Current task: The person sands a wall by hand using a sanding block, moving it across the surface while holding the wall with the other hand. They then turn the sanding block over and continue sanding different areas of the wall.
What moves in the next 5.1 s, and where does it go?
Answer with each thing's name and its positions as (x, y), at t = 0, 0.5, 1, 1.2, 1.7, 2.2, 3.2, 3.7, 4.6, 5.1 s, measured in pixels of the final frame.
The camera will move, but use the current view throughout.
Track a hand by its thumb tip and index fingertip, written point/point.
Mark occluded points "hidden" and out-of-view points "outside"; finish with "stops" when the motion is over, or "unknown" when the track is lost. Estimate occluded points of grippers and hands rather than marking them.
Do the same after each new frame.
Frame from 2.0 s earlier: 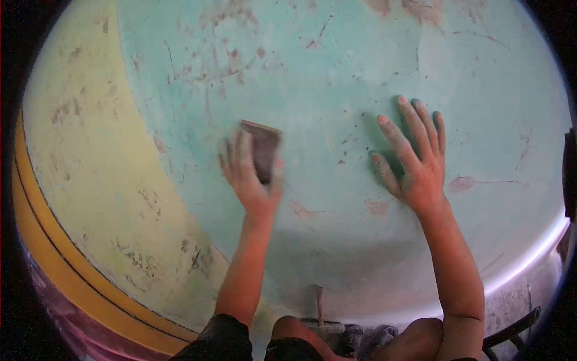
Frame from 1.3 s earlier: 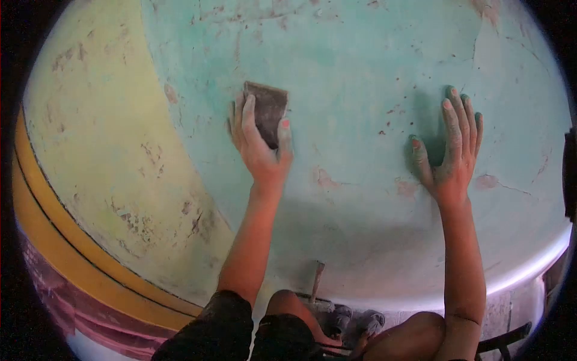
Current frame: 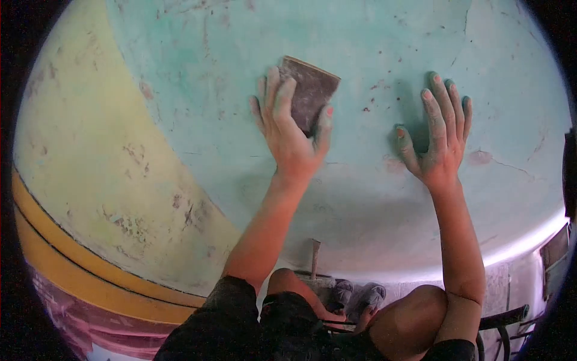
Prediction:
dark sandpaper sanding block: (308, 93) (309, 52) (318, 54) (317, 49) (308, 5) (312, 57) (198, 67) (259, 101) (239, 136) (267, 173)
left hand: (325, 101)/(280, 72) (339, 70)/(278, 34) (345, 69)/(291, 35) (343, 64)/(290, 27) (335, 19)/outside (332, 75)/(287, 40) (218, 68)/(177, 59) (273, 108)/(234, 85) (258, 144)/(222, 129) (282, 178)/(252, 163)
right hand: (401, 124)/(420, 88) (404, 126)/(422, 90) (407, 133)/(422, 102) (407, 135)/(421, 103) unknown

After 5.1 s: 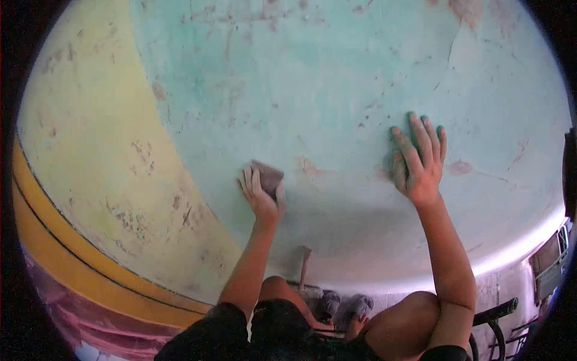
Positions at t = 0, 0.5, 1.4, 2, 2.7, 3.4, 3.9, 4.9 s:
dark sandpaper sanding block: (267, 180) (279, 191) (264, 181) (256, 185) (258, 167) (271, 139) (311, 178) (338, 215)
left hand: (280, 185)/(253, 169) (292, 196)/(265, 181) (282, 185)/(251, 177) (271, 187)/(240, 178) (274, 172)/(245, 160) (288, 145)/(253, 129) (289, 167)/(292, 143) (310, 225)/(313, 176)

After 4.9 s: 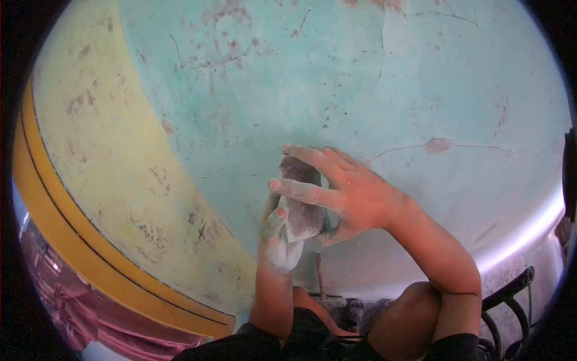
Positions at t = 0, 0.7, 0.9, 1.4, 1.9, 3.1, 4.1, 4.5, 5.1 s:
dark sandpaper sanding block: (302, 199) (304, 198) (300, 199) (299, 201) (294, 203) (308, 83) (277, 52) (288, 86) (296, 65)
left hand: (276, 206)/(288, 174) (332, 217)/(270, 187) (324, 213)/(265, 188) (264, 224)/(265, 182) (240, 204)/(266, 181) (221, 104)/(209, 88) (221, 105)/(203, 87) unknown
right hand: (323, 234)/(268, 187) (330, 224)/(297, 170) (321, 225)/(281, 177) (304, 235)/(274, 170) (310, 230)/(265, 187) (303, 113)/(294, 66) (282, 74)/(254, 24) (297, 108)/(256, 76) (304, 95)/(264, 52)

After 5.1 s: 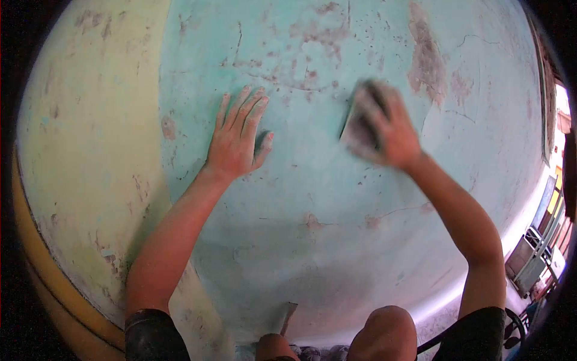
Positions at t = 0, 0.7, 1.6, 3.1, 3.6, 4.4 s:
dark sandpaper sanding block: (367, 124) (378, 180) (431, 168) (326, 168) (385, 156) (409, 210)
right hand: (353, 150)/(352, 100) (377, 197)/(372, 165) (409, 175)/(440, 149) (336, 182)/(311, 160) (368, 176)/(388, 139) (447, 212)/(408, 193)

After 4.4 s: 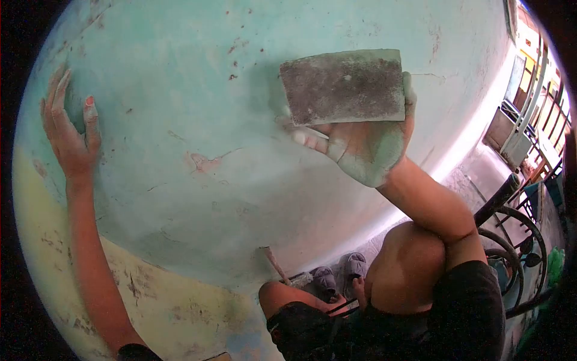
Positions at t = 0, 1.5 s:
dark sandpaper sanding block: (343, 87) (331, 82)
right hand: (415, 77)/(329, 59) (405, 63)/(315, 55)

